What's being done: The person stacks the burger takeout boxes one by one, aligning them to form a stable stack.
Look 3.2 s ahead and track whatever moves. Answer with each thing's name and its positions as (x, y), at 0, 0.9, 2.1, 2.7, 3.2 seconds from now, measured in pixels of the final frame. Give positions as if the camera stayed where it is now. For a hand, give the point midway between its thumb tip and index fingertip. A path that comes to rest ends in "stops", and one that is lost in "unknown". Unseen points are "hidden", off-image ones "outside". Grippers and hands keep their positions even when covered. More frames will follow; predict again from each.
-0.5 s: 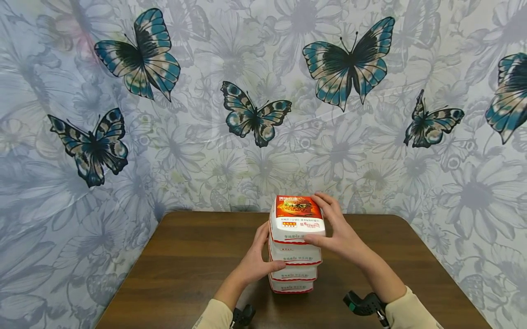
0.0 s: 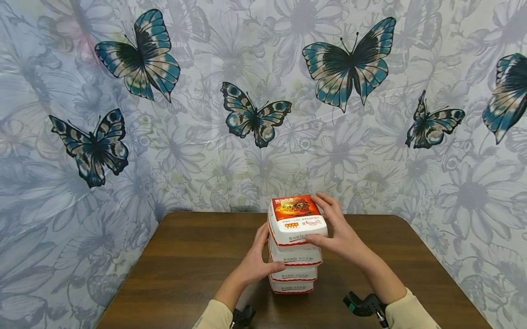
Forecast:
white and red burger box: (297, 220) (299, 210) (295, 226) stops
left hand: (280, 240) (279, 236) (257, 247) (262, 221) unknown
right hand: (309, 217) (311, 213) (325, 231) (334, 232) (327, 236)

